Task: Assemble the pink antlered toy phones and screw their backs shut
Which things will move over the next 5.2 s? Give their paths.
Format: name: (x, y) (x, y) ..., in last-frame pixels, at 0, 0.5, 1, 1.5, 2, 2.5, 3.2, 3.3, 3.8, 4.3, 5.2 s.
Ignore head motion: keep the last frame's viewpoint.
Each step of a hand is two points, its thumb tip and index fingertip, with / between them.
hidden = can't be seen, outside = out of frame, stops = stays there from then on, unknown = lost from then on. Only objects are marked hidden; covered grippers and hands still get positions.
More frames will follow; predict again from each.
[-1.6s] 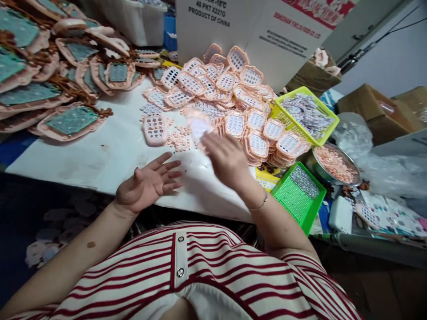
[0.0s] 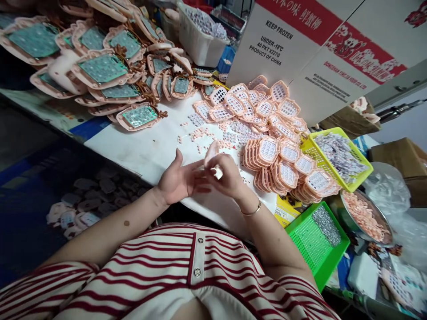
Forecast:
pink toy phone front shell: (211, 156) (191, 179) (198, 182) (202, 178) (199, 178) (196, 174) (194, 175) (194, 174) (196, 174) (196, 179) (232, 158)
lilac keypad button sheet: (230, 138) (230, 138) (230, 138) (230, 138) (230, 138) (230, 138) (230, 138) (230, 138) (224, 153) (200, 180) (244, 165)
left hand: (179, 146)/(211, 160) (183, 157)/(207, 165) (190, 184)/(203, 164) (193, 172)/(206, 161) (192, 174)/(203, 161) (184, 164)/(199, 155) (179, 162)/(201, 159) (178, 165)/(200, 159) (180, 165)/(203, 158) (182, 167)/(206, 164) (188, 169)/(211, 170)
right hand: (206, 166)/(206, 166) (198, 198)/(193, 198) (207, 183)/(202, 175) (223, 179)/(222, 179) (224, 186)/(227, 200) (219, 188)/(213, 185) (212, 191)/(207, 177) (223, 170)/(216, 160) (226, 146)/(224, 145) (201, 163)/(204, 161) (235, 180)/(228, 162)

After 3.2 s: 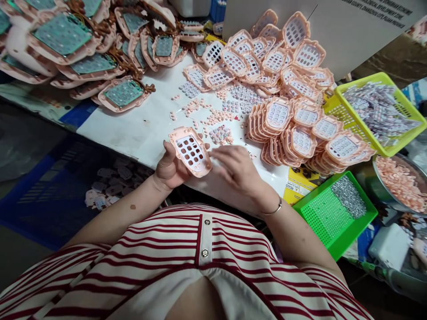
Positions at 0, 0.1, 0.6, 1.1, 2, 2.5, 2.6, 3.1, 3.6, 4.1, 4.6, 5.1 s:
pink toy phone front shell: (191, 152) (190, 151) (193, 151) (195, 157) (234, 128) (309, 128) (305, 115) (304, 110) stops
pink toy phone front shell: (218, 76) (218, 76) (218, 76) (218, 76) (218, 76) (218, 76) (218, 76) (215, 71) (153, 112) (144, 126) (176, 136) (179, 134)
lilac keypad button sheet: (220, 134) (220, 134) (225, 126) (194, 156) (235, 129) hidden hidden hidden hidden hidden hidden hidden
left hand: (168, 137)/(198, 134) (167, 140)/(198, 134) (169, 140)/(201, 133) (173, 143)/(205, 139) (179, 145)/(211, 146) (192, 145)/(213, 148) (192, 145)/(213, 148) (188, 144)/(210, 144) (184, 133)/(171, 113) (161, 133)/(155, 115) (150, 120)/(190, 123) (149, 117)/(192, 116)
right hand: (213, 168)/(207, 153) (225, 144)/(217, 134) (227, 116)/(225, 116) (198, 138)/(202, 137) (239, 154)/(228, 134) (303, 126)/(307, 133) (304, 108)/(310, 116) (222, 83)/(219, 89) (155, 121)/(157, 129) (185, 125)/(185, 129) (193, 155)/(185, 153) (186, 161)/(186, 149)

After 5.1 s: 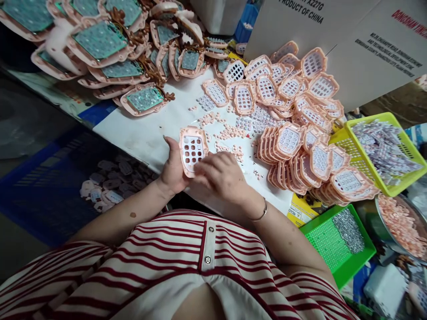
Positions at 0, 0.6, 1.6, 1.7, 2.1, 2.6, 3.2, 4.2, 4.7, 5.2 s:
pink toy phone front shell: (193, 151) (182, 141) (209, 169) (214, 171) (362, 163) hidden hidden hidden hidden hidden
pink toy phone front shell: (244, 98) (244, 98) (244, 98) (244, 98) (244, 98) (244, 98) (242, 91) (210, 165) (211, 166) (208, 163)
lilac keypad button sheet: (206, 102) (212, 98) (208, 167) (213, 170) (353, 159) hidden hidden hidden hidden hidden
left hand: (166, 130)/(206, 133) (168, 122)/(197, 130) (192, 155)/(219, 155) (196, 153)/(224, 159) (220, 165)/(234, 167) (207, 146)/(222, 151) (213, 150)/(204, 120) (207, 152)/(221, 149) (208, 154)/(220, 153) (201, 147)/(218, 150)
right hand: (195, 177)/(195, 164) (218, 99)/(213, 103) (200, 199)/(202, 176) (216, 194)/(210, 177) (351, 169)/(344, 161) (297, 121)/(297, 121) (253, 101)/(247, 107) (239, 154)/(237, 148) (219, 171)/(217, 163) (219, 181)/(210, 184)

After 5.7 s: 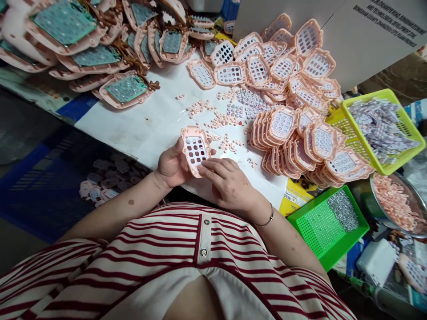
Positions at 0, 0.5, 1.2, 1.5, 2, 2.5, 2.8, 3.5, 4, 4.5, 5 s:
pink toy phone front shell: (195, 151) (187, 144) (186, 145) (189, 148) (190, 150) (192, 153) (194, 151) (234, 148) (323, 147) (325, 143) (325, 143)
pink toy phone front shell: (202, 74) (202, 74) (202, 74) (202, 74) (202, 74) (202, 74) (202, 74) (202, 74) (202, 74) (205, 76) (198, 87)
lilac keypad button sheet: (235, 110) (235, 111) (234, 112) (218, 125) (186, 150) (191, 153) (193, 150) (235, 149) (323, 147) (325, 143) (325, 143)
left hand: (183, 134)/(204, 136) (169, 127)/(194, 127) (168, 132)/(195, 130) (170, 131)/(196, 131) (175, 132)/(197, 132) (180, 140)/(202, 139) (180, 137)/(203, 137) (190, 135)/(218, 148) (198, 142)/(221, 150) (206, 93)/(212, 83) (200, 97)/(200, 98)
right hand: (214, 185)/(197, 171) (238, 111)/(233, 108) (238, 118)/(232, 113) (222, 124)/(218, 120) (191, 176)/(188, 149) (187, 188)/(188, 148) (184, 182)/(184, 150) (258, 157)/(238, 135) (326, 150)/(326, 137) (276, 158)/(278, 136) (227, 157)/(223, 149)

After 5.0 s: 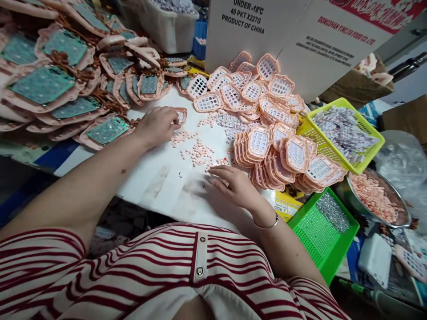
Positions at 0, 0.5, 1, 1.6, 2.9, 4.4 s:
pink toy phone front shell: (175, 116) (190, 174) (174, 185) (180, 180) (168, 181) (171, 185)
left hand: (178, 125)/(179, 125) (187, 186)/(184, 164) (170, 191)/(182, 158) (165, 170)/(191, 163) (154, 179)/(183, 163) (155, 184)/(182, 163)
right hand: (209, 181)/(206, 172) (205, 178)/(203, 181) (193, 187)/(188, 196) (208, 178)/(201, 176) unknown

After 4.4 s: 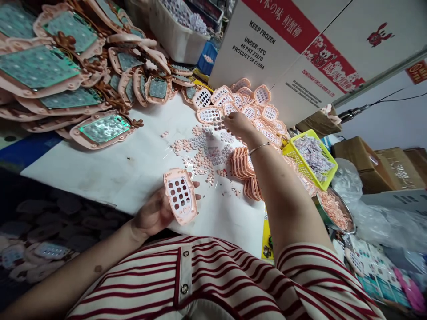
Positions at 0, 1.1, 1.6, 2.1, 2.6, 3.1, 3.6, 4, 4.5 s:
pink toy phone front shell: (180, 196) (181, 195) (185, 192) (185, 203) (193, 203) (198, 201) (186, 198) (188, 190) (211, 148)
lilac keypad button sheet: (219, 124) (220, 167) (220, 184) (209, 193) (215, 189) (197, 199) (186, 197) (188, 190) (211, 148)
left hand: (166, 195)/(186, 173) (168, 191)/(186, 173) (179, 195)/(189, 169) (178, 210)/(191, 177) (188, 210)/(197, 181) (200, 217)/(203, 188) (181, 200)/(194, 181) (181, 188)/(198, 175) (189, 167)/(197, 160)
right hand: (221, 119)/(221, 126) (225, 164)/(225, 165) (226, 186)/(227, 180) (213, 190)/(213, 186) (221, 187)/(215, 183) (199, 210)/(194, 200) (185, 226)/(183, 201) (200, 211)/(189, 203) (220, 171)/(212, 163)

